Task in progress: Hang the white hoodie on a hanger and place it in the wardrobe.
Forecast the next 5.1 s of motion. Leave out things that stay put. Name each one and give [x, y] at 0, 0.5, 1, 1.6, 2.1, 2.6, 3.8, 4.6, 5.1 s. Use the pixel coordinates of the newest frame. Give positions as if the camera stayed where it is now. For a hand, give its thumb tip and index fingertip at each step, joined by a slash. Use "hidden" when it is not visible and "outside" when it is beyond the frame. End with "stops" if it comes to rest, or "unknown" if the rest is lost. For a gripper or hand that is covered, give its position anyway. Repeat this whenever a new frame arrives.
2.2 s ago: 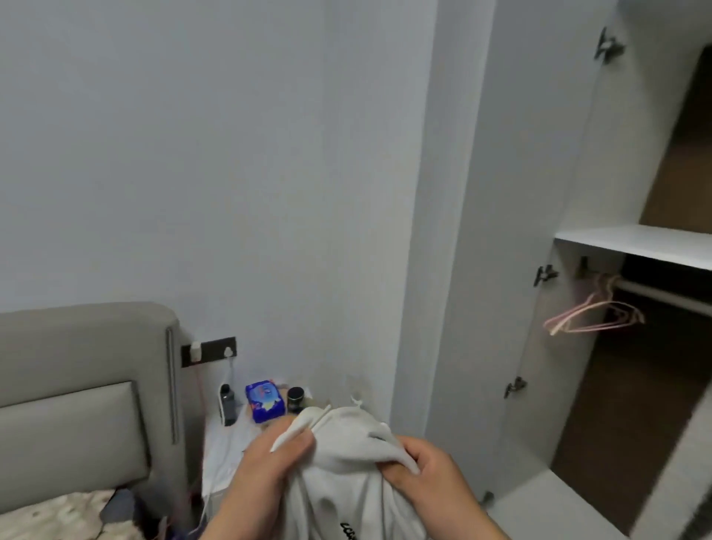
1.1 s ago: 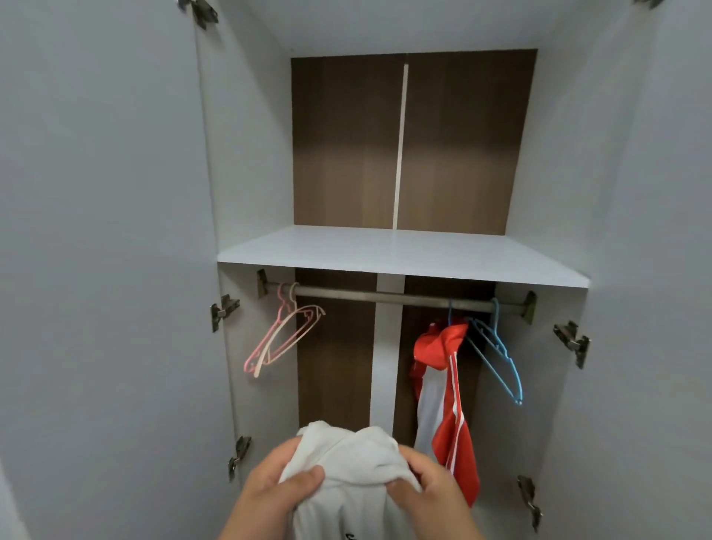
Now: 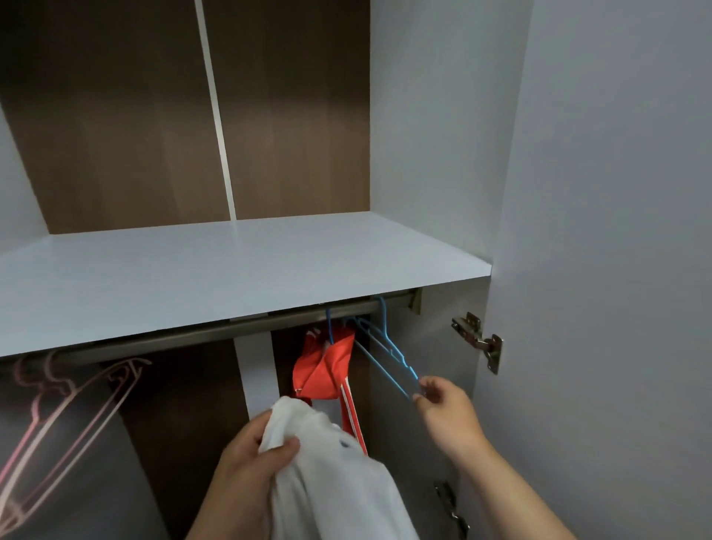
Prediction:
white zip hoodie: [334, 484] [314, 441] [318, 439] outside hidden hidden hidden hidden hidden
light blue plastic hanger: [386, 351] [383, 345] [391, 355] [496, 508] hidden hidden hidden hidden hidden
left hand: [296, 444]/[292, 413] [283, 419]/[278, 388] [303, 405]/[307, 374] [402, 511]/[420, 471] unknown
right hand: [413, 397]/[414, 381] [399, 365]/[401, 366] [413, 375]/[412, 389] outside unknown

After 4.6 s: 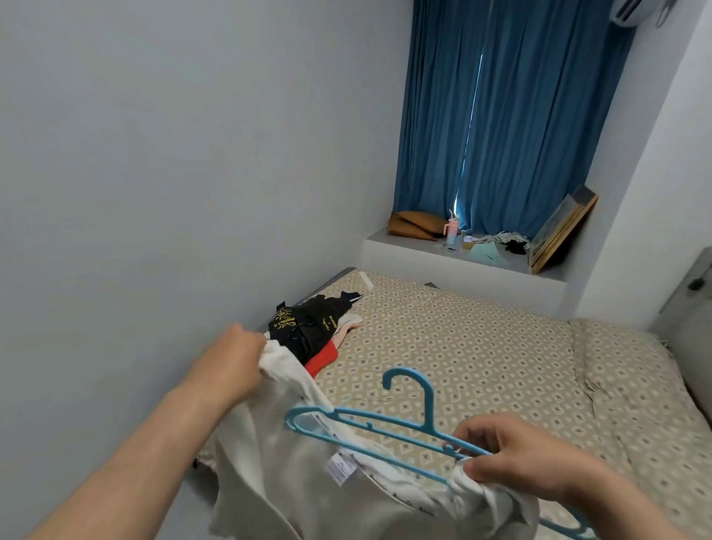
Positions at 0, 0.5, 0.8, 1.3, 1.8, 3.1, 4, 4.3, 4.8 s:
white zip hoodie: [334, 490] [379, 502] [442, 521] outside outside outside outside outside outside
light blue plastic hanger: [417, 440] [437, 426] [483, 428] [556, 445] [572, 396] [514, 439] [516, 427] [509, 444] [527, 432]
left hand: [243, 363]/[252, 363] [329, 361]/[322, 362] [365, 381]/[378, 380] [481, 407]/[442, 426] [523, 406]/[472, 440] [440, 415]/[406, 447] [399, 362]/[391, 382] [396, 347]/[398, 348] [454, 442]/[424, 432]
right hand: [465, 469]/[457, 465] [486, 467]/[465, 451] [537, 468]/[513, 453] [630, 475]/[591, 446] [627, 375]/[615, 346] [570, 369]/[579, 370] [570, 417]/[612, 434] [572, 443]/[598, 458] [587, 425]/[598, 432]

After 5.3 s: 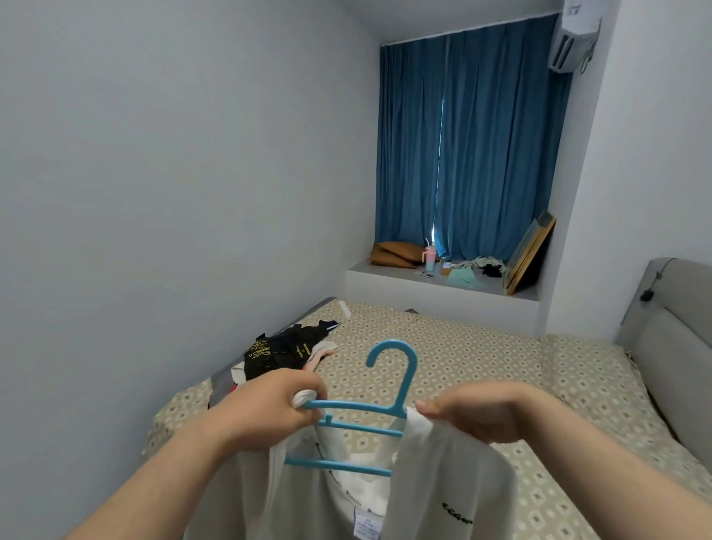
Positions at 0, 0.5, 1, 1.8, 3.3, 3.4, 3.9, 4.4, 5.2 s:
white zip hoodie: [356, 495] [362, 513] [365, 486] [366, 478] [380, 484] [383, 484] [375, 472] [355, 431] [267, 318]
light blue plastic hanger: [384, 423] [386, 443] [377, 414] [401, 430] [411, 398] [409, 400] [403, 370] [358, 332] [266, 275]
left hand: [322, 411]/[326, 403] [323, 430]/[328, 408] [317, 420]/[321, 411] [273, 336]/[268, 324] [312, 409]/[317, 430] [308, 394]/[289, 422] [324, 367]/[293, 383] [329, 340]/[291, 347] [248, 278]/[228, 291]
right hand: [413, 408]/[412, 444] [410, 453]/[417, 466] [454, 362]/[442, 387] [441, 422]/[459, 439] [450, 383]/[484, 407] [447, 384]/[479, 406] [445, 360]/[482, 395] [382, 329]/[405, 347] [280, 280]/[288, 285]

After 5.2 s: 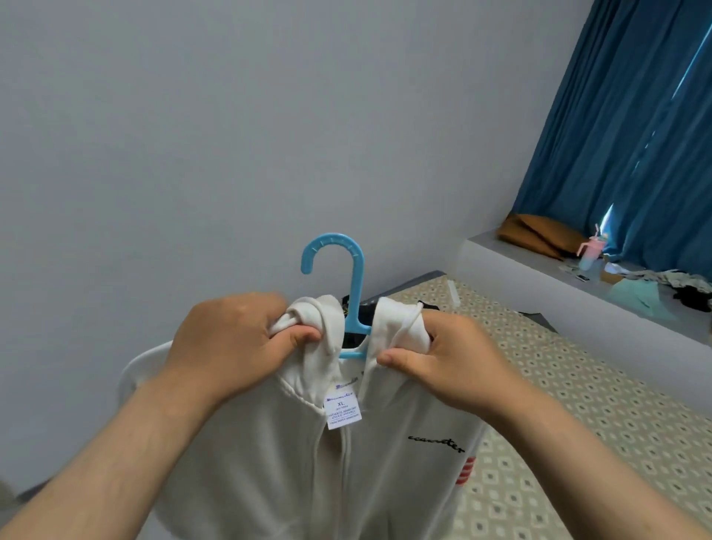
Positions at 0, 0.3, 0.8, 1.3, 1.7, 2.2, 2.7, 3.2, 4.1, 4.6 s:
white zip hoodie: [328, 445] [288, 404] [299, 482] outside outside outside [524, 501] [403, 483] outside outside
light blue plastic hanger: [354, 323] [305, 310] [292, 399] [360, 494] [473, 509] [669, 434] [484, 410] [367, 407] [353, 439] [353, 439]
left hand: [310, 330]/[266, 338] [265, 319]/[224, 330] [274, 430]/[237, 448] outside outside outside [504, 464]/[480, 455] [404, 515]/[374, 494] outside outside
right hand: [380, 352]/[396, 343] [345, 325]/[354, 325] [322, 404]/[334, 403] [384, 494]/[398, 488] [515, 511]/[516, 499] [698, 444]/[697, 435] [518, 416]/[524, 416] [390, 404]/[398, 405] outside outside

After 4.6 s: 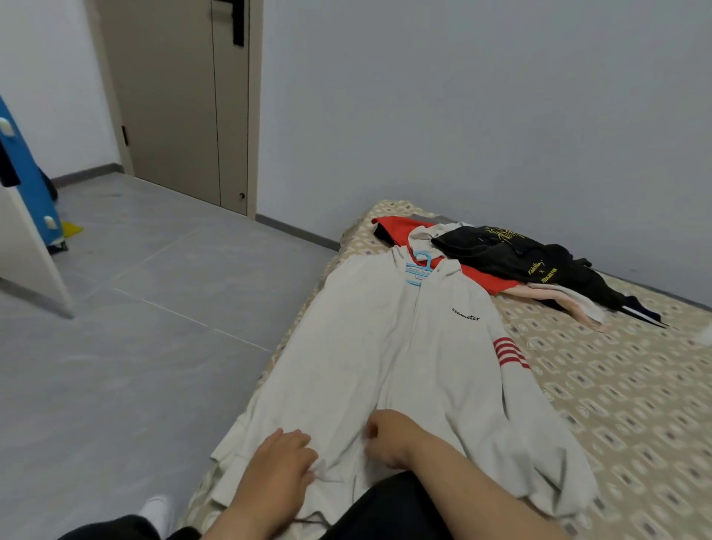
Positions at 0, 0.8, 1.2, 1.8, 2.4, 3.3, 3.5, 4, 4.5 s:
left hand: [321, 477]/[319, 464] [283, 447]/[280, 452] [332, 478]/[324, 500] [317, 454]/[320, 452] [323, 465]/[303, 475] [329, 472]/[310, 496] [352, 420]/[338, 408] [364, 449]/[339, 392] [365, 450]/[343, 394]
right hand: [374, 443]/[367, 437] [352, 475]/[342, 470] [356, 449]/[355, 455] [319, 494]/[331, 455] [345, 448]/[336, 457] [390, 417]/[374, 415] [388, 418]/[381, 416] [383, 389]/[375, 394] [404, 330]/[397, 333]

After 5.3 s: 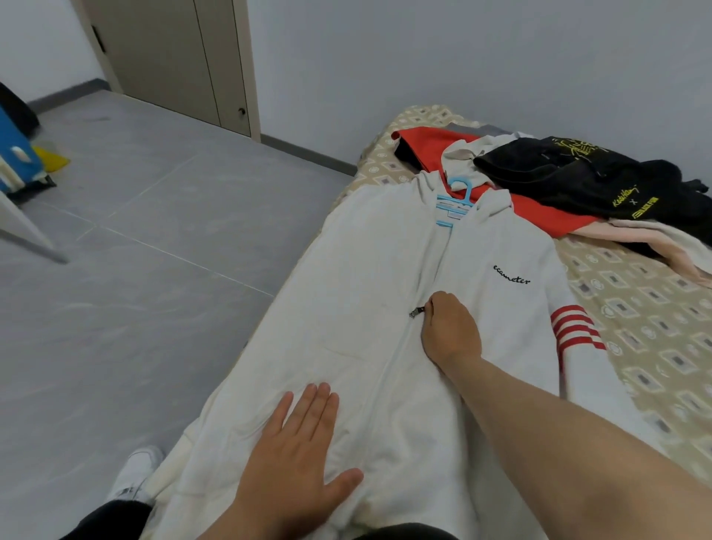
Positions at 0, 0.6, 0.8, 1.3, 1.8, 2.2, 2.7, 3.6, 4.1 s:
white zip hoodie: [400, 362] [414, 327] [416, 314] [418, 305] [420, 298] [419, 298] [422, 303] [425, 292] [471, 340]
light blue plastic hanger: [455, 204] [455, 204] [455, 204] [455, 204] [455, 204] [455, 204] [472, 197] [453, 196] [474, 186]
left hand: [356, 473]/[328, 410] [404, 305]/[391, 267] [411, 308]/[393, 269] [415, 309]/[393, 269] [416, 311]/[393, 269] [412, 320]/[390, 297] [410, 321]/[386, 299] [411, 332]/[392, 314] [359, 171]/[327, 107]
right hand: [434, 305]/[434, 316] [438, 305]/[433, 316] [436, 300]/[432, 313] [445, 245]/[443, 259] [482, 197]/[475, 195] [450, 233]/[444, 236] [502, 262]/[528, 253] [499, 221]/[506, 229] [595, 217]/[595, 226]

